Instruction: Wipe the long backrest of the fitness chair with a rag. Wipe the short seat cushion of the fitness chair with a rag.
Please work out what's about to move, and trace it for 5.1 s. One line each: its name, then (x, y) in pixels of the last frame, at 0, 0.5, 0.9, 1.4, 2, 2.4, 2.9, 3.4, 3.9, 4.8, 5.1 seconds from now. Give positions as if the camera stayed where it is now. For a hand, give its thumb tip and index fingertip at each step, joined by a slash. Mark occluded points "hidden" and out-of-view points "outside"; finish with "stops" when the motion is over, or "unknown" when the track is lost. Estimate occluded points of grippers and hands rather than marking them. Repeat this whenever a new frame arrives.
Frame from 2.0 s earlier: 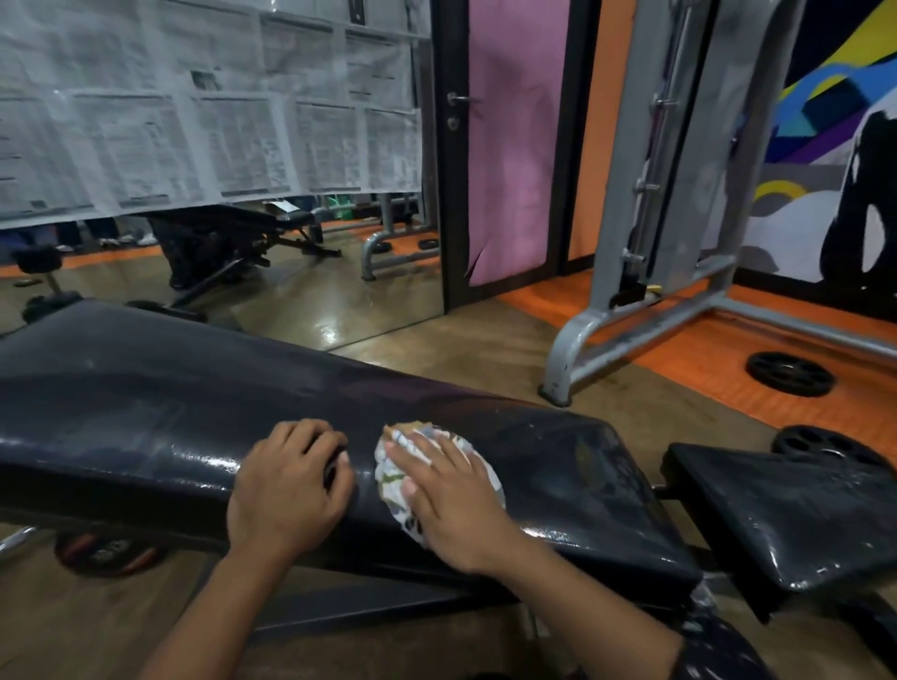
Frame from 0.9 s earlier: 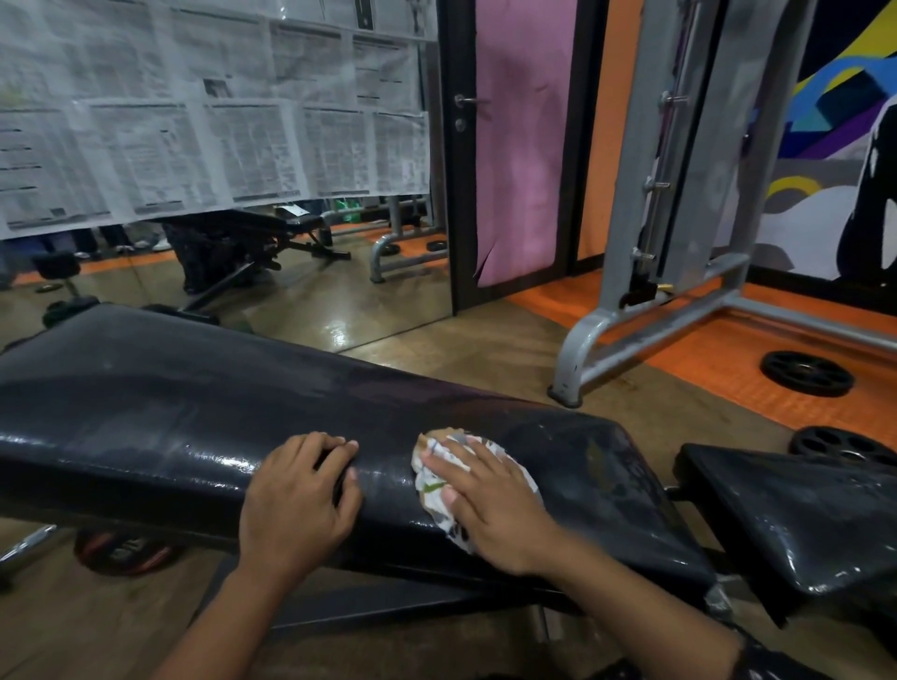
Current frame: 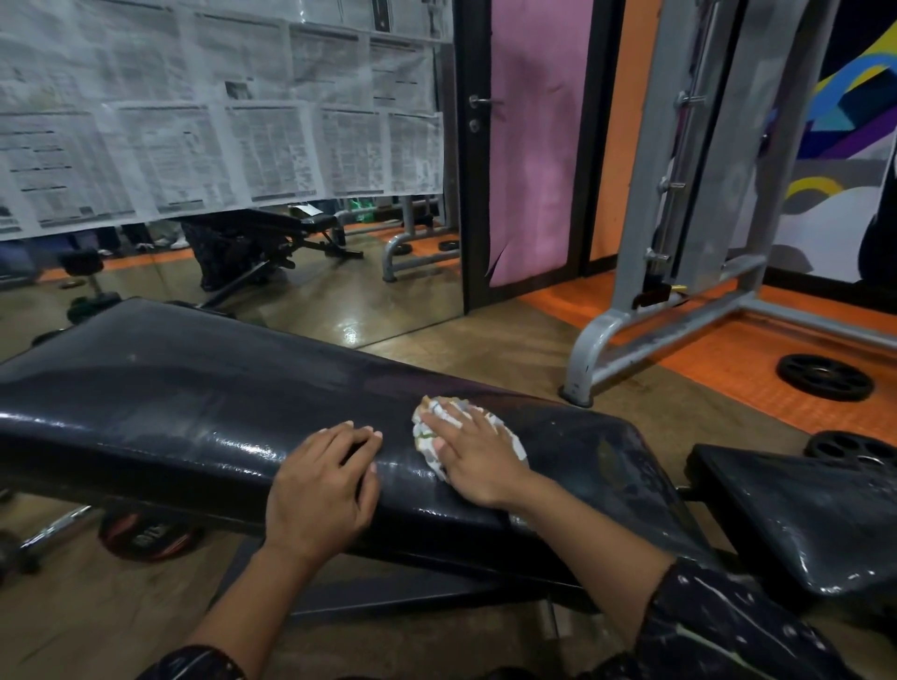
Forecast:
white patterned rag: (467, 440) (470, 441) (508, 442) (515, 446) (470, 461) (507, 468) (513, 446) (514, 434) (515, 435) (500, 470) (556, 485)
left hand: (370, 461)/(375, 436) (368, 463)/(374, 439) (368, 462)/(373, 437) (367, 462)/(374, 437) (375, 460)/(375, 437) (375, 461)/(374, 437) (376, 460)/(376, 437) (376, 462)/(376, 438) (375, 460)/(375, 441) (534, 478)/(519, 437) (585, 489)/(570, 444)
right hand: (438, 438)/(423, 409) (438, 439)/(425, 409) (478, 433)/(464, 409) (483, 436)/(470, 411) (443, 459)/(423, 424) (470, 460)/(463, 427) (479, 437)/(473, 408) (482, 424)/(476, 400) (480, 423)/(477, 399) (674, 491)/(669, 477) (689, 495)/(683, 480)

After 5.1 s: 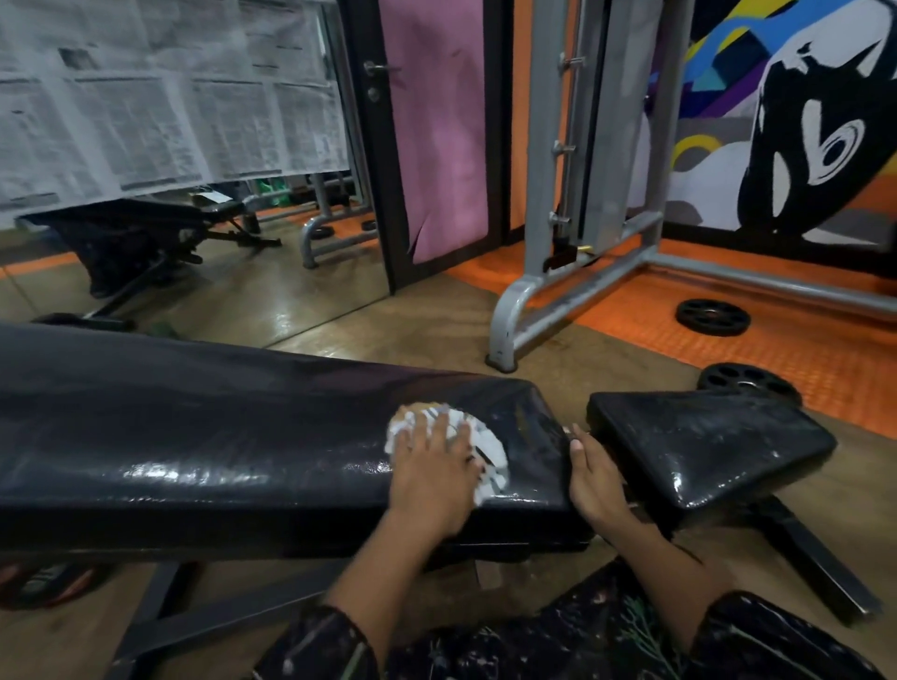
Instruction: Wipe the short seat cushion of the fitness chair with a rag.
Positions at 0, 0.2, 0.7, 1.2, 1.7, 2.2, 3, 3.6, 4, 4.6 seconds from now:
white patterned rag: (447, 453) (382, 446) (390, 475) (427, 465) (431, 465) (420, 450) (473, 432) (500, 433) (523, 452) (492, 430)
left hand: (473, 452)/(460, 412) (419, 445)/(398, 405) (426, 489)/(410, 457) (471, 476)/(447, 460) (470, 481)/(454, 456) (461, 456)/(447, 417) (506, 433)/(501, 401) (534, 436)/(522, 404) (558, 455)/(546, 423) (523, 434)/(512, 402)
right hand: (574, 442)/(572, 428) (572, 441)/(570, 427) (560, 440)/(564, 425) (557, 460)/(563, 426) (561, 455)/(566, 426) (566, 450)/(576, 426) (603, 441)/(597, 429) (649, 496)/(640, 449) stops

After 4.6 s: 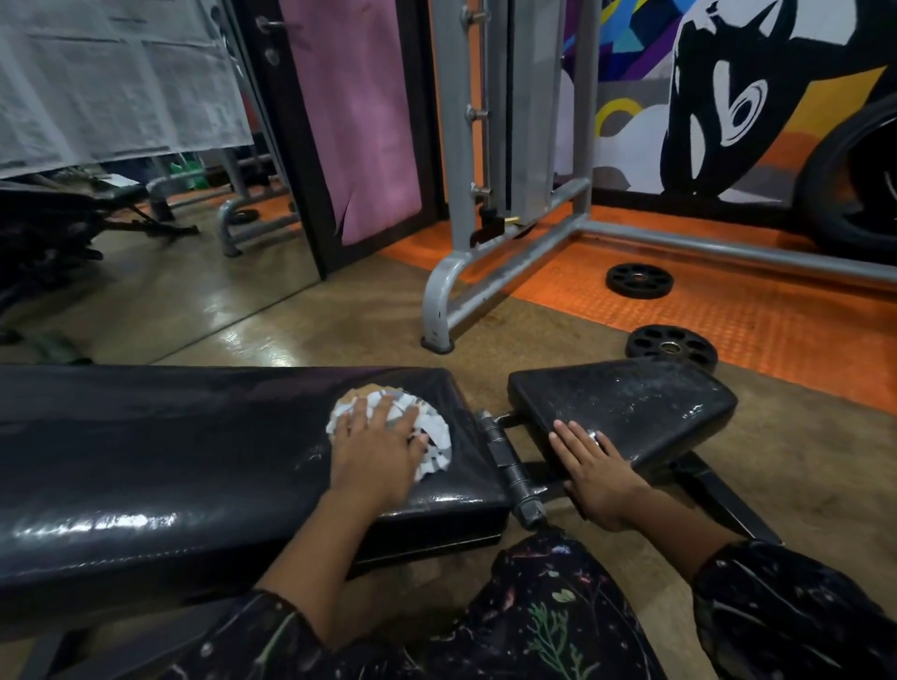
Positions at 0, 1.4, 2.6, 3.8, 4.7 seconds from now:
white patterned rag: (390, 432) (456, 453) (395, 405) (438, 417) (403, 388)
left hand: (421, 433)/(412, 397) (491, 456)/(487, 423) (430, 409)/(422, 380) (476, 421)/(471, 392) (433, 389)/(422, 364)

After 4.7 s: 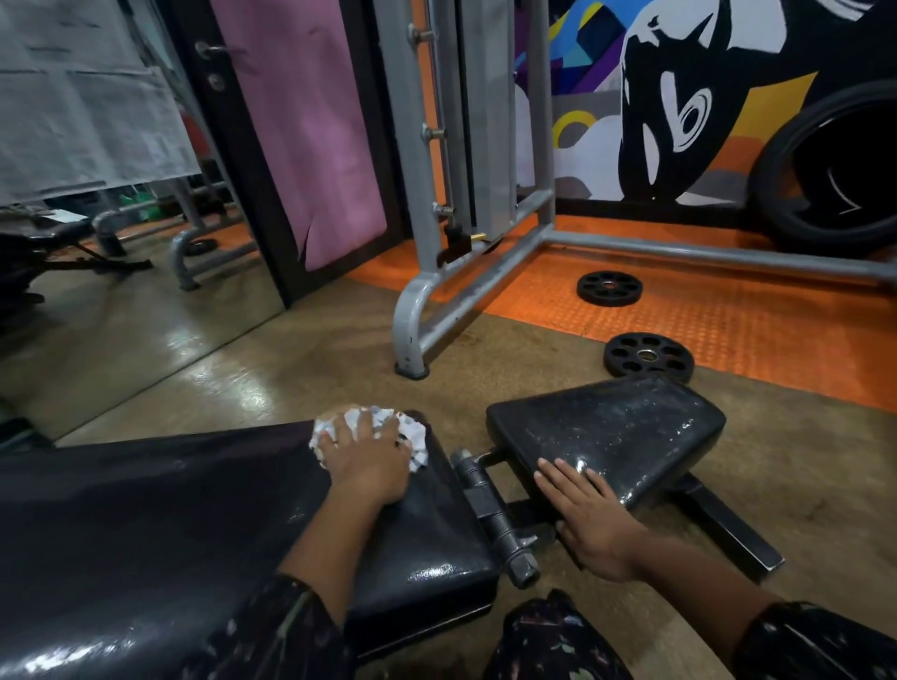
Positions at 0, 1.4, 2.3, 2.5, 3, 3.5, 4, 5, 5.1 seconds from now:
white patterned rag: (369, 440) (382, 429) (399, 463) (381, 431) (356, 440) (384, 453) (431, 516) (601, 468) (597, 461)
left hand: (402, 439)/(389, 409) (422, 431)/(409, 403) (449, 470)/(432, 428) (418, 433)/(405, 404) (398, 442)/(386, 412) (426, 456)/(417, 425) (481, 542)/(467, 514) (506, 503)/(494, 481) (505, 502)/(495, 483)
right hand: (557, 516)/(537, 464) (554, 515)/(532, 463) (555, 510)/(533, 460) (556, 515)/(534, 463) (555, 517)/(535, 464) (550, 503)/(533, 458) (462, 490)/(420, 474) (567, 475)/(575, 434) (565, 471)/(566, 434)

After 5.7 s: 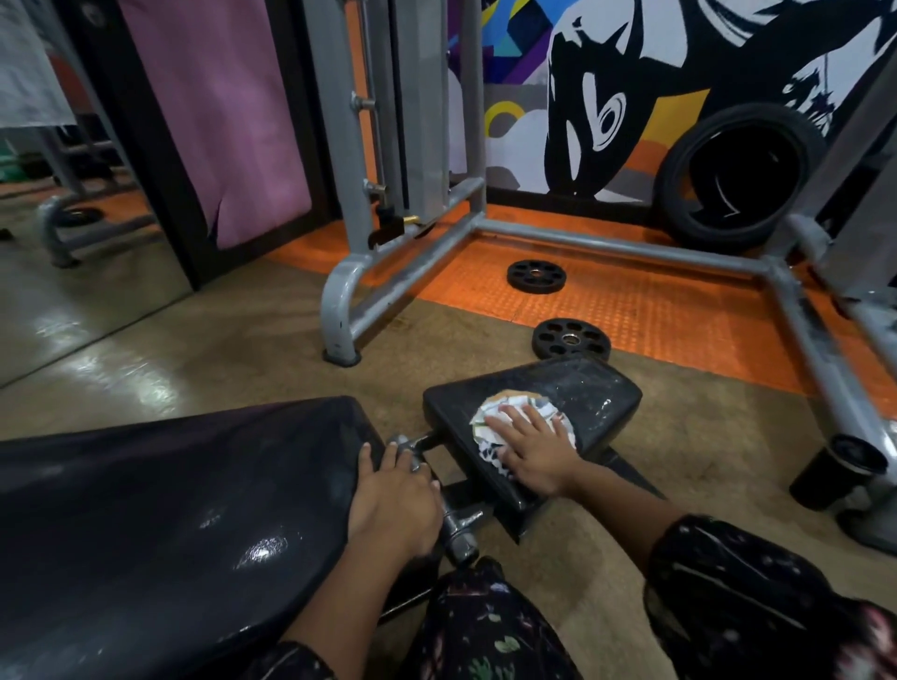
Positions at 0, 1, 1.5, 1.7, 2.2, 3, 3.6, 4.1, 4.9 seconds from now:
white patterned rag: (521, 432) (524, 429) (517, 439) (504, 464) (501, 446) (518, 453) (500, 429) (498, 421) (473, 425)
right hand: (500, 446)/(489, 415) (503, 442)/(489, 413) (498, 452)/(482, 420) (489, 484)/(467, 452) (488, 460)/(469, 428) (517, 465)/(490, 439) (492, 438)/(469, 415) (489, 431)/(468, 409) (460, 443)/(441, 418)

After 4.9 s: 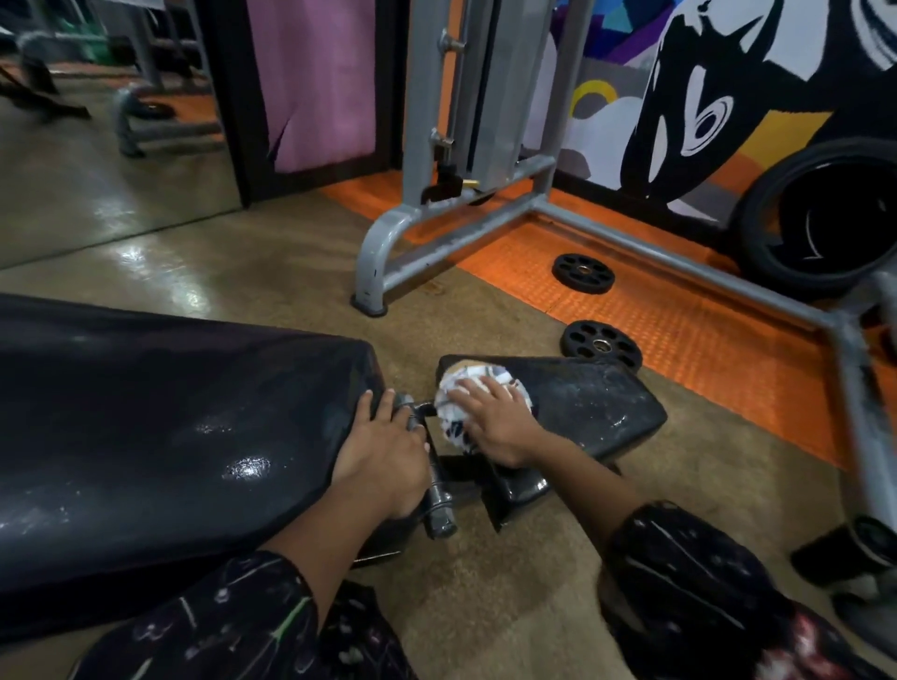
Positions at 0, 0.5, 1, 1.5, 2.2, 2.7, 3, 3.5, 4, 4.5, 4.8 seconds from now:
white patterned rag: (482, 402) (475, 391) (470, 384) (472, 390) (525, 407) (534, 411) (515, 382) (532, 382) (555, 379) (568, 382) (610, 377)
left hand: (428, 439)/(421, 412) (426, 439)/(417, 409) (425, 439)/(416, 409) (425, 440)/(417, 411) (423, 423)/(403, 380) (420, 423)/(396, 378) (425, 421)/(397, 374) (424, 426)/(398, 374) (422, 422)/(399, 372) (426, 428)/(399, 374) (416, 433)/(384, 398)
right hand: (465, 417)/(451, 387) (452, 404)/(441, 373) (443, 399)/(433, 368) (444, 408)/(433, 375) (513, 414)/(494, 383) (528, 423)/(507, 388) (489, 384)/(482, 360) (509, 383)/(502, 360) (532, 379)/(523, 358) (539, 381)/(532, 362) (590, 365)/(583, 356)

